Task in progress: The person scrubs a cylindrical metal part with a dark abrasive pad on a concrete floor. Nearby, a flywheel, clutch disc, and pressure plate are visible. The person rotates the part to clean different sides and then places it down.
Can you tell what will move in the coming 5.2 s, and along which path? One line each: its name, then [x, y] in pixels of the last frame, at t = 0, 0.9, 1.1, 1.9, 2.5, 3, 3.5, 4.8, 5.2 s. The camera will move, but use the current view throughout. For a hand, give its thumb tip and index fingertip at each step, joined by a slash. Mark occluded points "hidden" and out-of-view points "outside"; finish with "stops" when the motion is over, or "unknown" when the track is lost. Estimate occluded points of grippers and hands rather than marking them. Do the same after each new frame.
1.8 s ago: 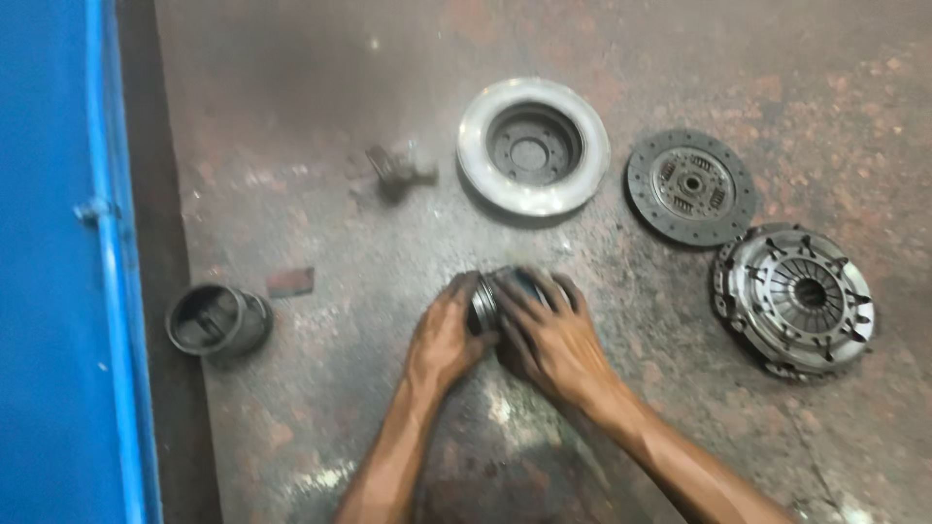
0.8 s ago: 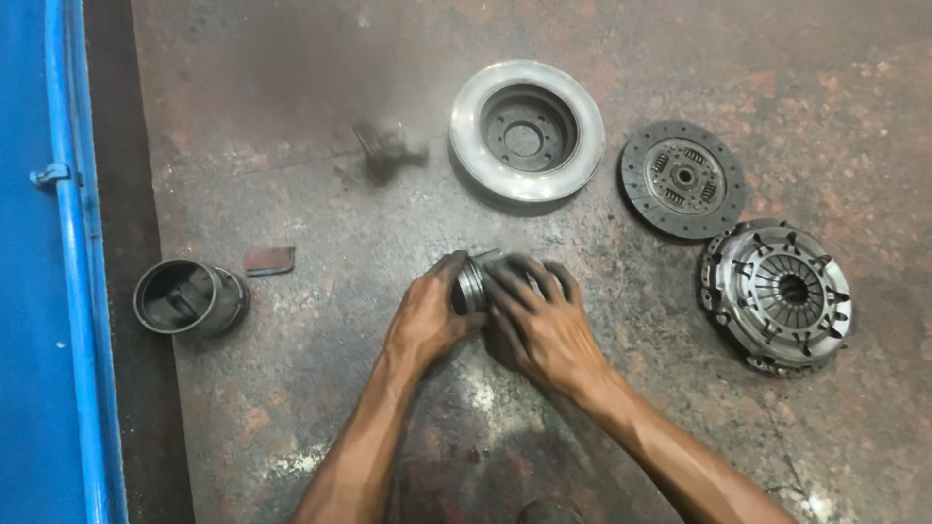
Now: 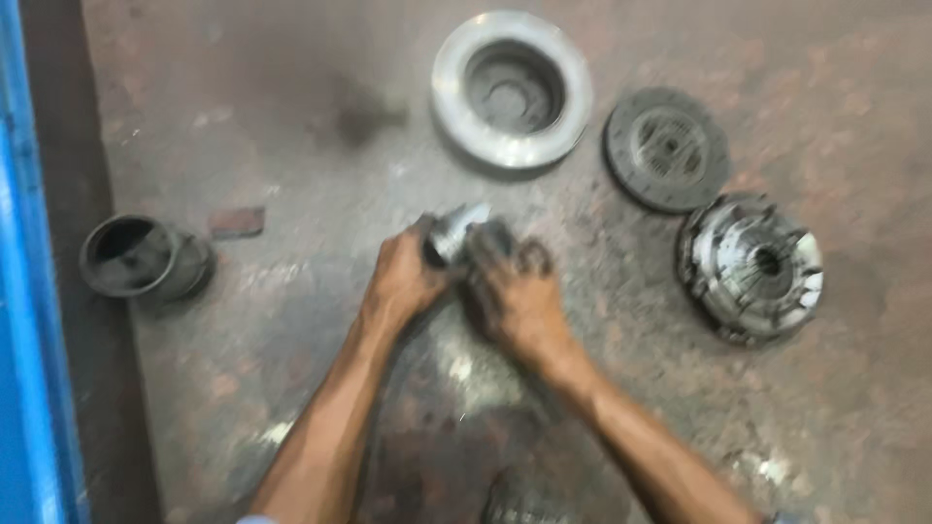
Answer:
silver grooved metal piston: [457, 237] [477, 250] [478, 248] [473, 245] [478, 249] [481, 248] [471, 246] [477, 256] [476, 261]
dark abrasive pad: [491, 243] [508, 236] [508, 233] [506, 211] [512, 213] [520, 222] [504, 236] [508, 234] [498, 258]
left hand: [476, 277]/[447, 233] [498, 290]/[450, 220] [490, 290]/[446, 221] [493, 289]/[458, 227] [494, 284]/[457, 227] [493, 286]/[451, 228] [489, 279]/[452, 220] [488, 306]/[446, 237] [482, 292]/[452, 231]
right hand: [476, 296]/[470, 255] [500, 234]/[525, 206] [491, 226]/[506, 223] [490, 223]/[507, 212] [495, 227]/[508, 219] [496, 213]/[508, 207] [486, 231]/[500, 225] [488, 228]/[500, 223] [489, 242]/[504, 237]

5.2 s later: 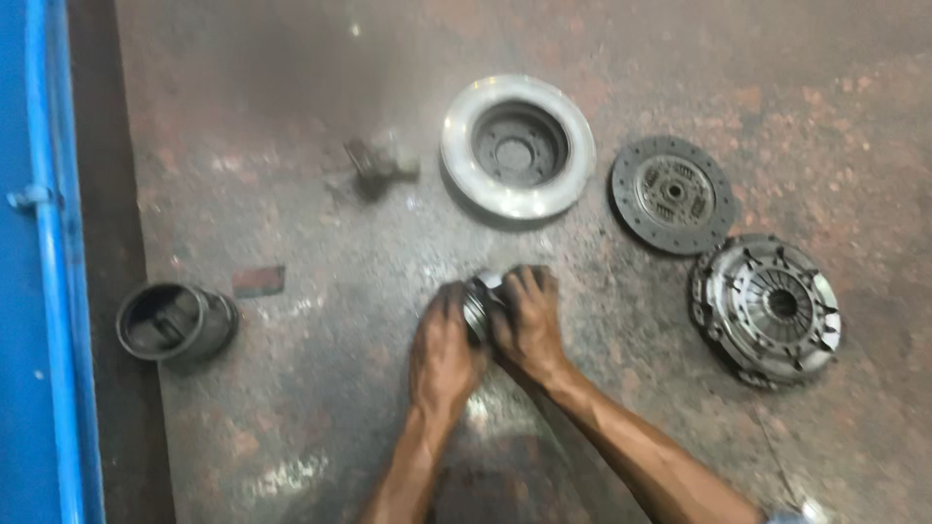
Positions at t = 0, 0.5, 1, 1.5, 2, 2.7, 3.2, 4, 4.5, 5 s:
silver grooved metal piston: [482, 301] [485, 298] [484, 302] [488, 295] [493, 284] [493, 278] [495, 291] [475, 309] [477, 293] [484, 280]
dark abrasive pad: [504, 298] [506, 296] [509, 293] [514, 277] [522, 260] [529, 262] [533, 260] [491, 286] [554, 240] [524, 268]
left hand: [489, 332]/[458, 273] [489, 328]/[458, 269] [490, 334]/[460, 275] [497, 336]/[462, 269] [497, 333]/[465, 267] [505, 322]/[460, 258] [508, 327]/[466, 268] [494, 338]/[466, 272] [496, 328]/[451, 284] [499, 322]/[451, 264]
right hand: [494, 283]/[509, 278] [496, 274]/[511, 274] [505, 272]/[513, 267] [498, 257]/[513, 254] [503, 245]/[517, 248] [508, 247]/[518, 242] [511, 254]/[521, 254] [480, 282]/[493, 270] [534, 231]/[544, 223] [497, 264]/[508, 257]

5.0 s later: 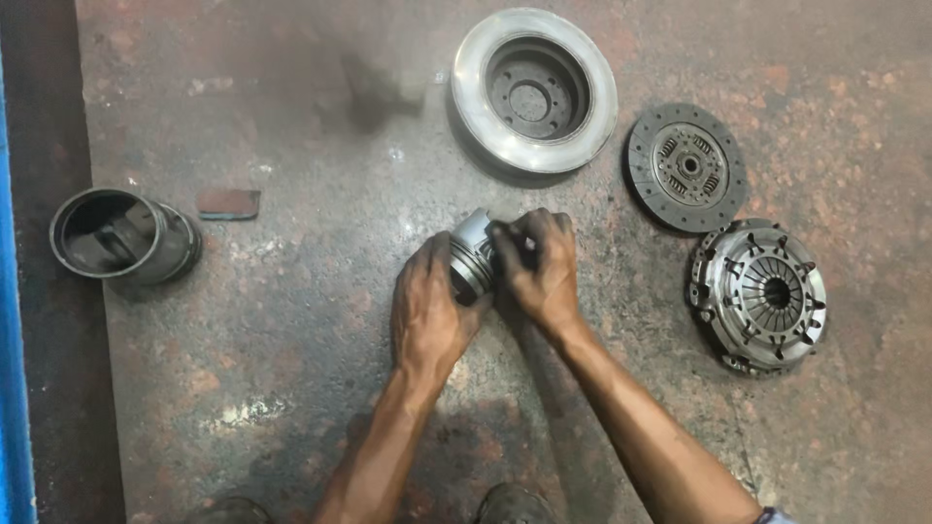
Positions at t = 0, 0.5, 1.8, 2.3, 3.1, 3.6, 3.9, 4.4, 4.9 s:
silver grooved metal piston: [473, 255] [471, 267] [474, 282] [480, 256] [478, 272] [482, 247] [485, 250] [478, 262] [484, 265]
dark abrasive pad: [520, 247] [494, 247] [505, 256] [514, 252] [515, 254] [524, 220] [522, 249] [511, 265] [517, 266]
left hand: [484, 301]/[440, 234] [482, 302]/[452, 235] [479, 314]/[454, 240] [481, 306]/[453, 232] [476, 310]/[456, 245] [492, 315]/[455, 247] [494, 310]/[454, 243] stops
right hand: [492, 241]/[504, 234] [488, 251]/[489, 230] [491, 236]/[506, 221] [488, 234]/[505, 239] [496, 256]/[508, 251] [502, 218]/[517, 224] [503, 245]/[511, 240] [494, 243]/[506, 233] [511, 257]/[521, 239]

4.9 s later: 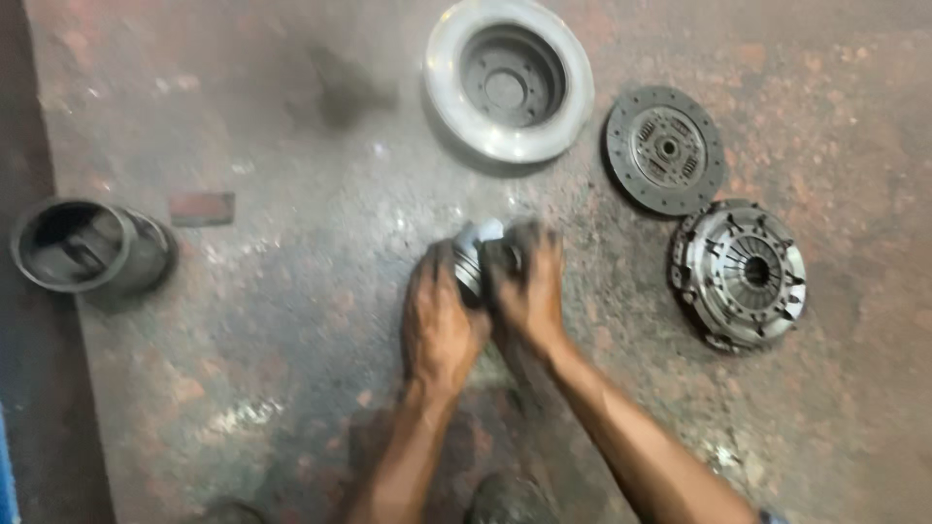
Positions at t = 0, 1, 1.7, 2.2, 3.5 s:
silver grooved metal piston: [472, 261] [474, 256] [489, 273] [484, 273] [484, 257]
dark abrasive pad: [505, 261] [520, 219] [521, 284] [548, 243] [531, 265]
left hand: [481, 298]/[445, 235] [487, 312]/[443, 254] [492, 305]/[458, 244] [501, 307]/[454, 252] [500, 284]/[454, 224]
right hand: [499, 252]/[509, 233] [492, 226]/[503, 219] [505, 263]/[522, 256] [531, 235]/[546, 238] [514, 243]/[530, 245]

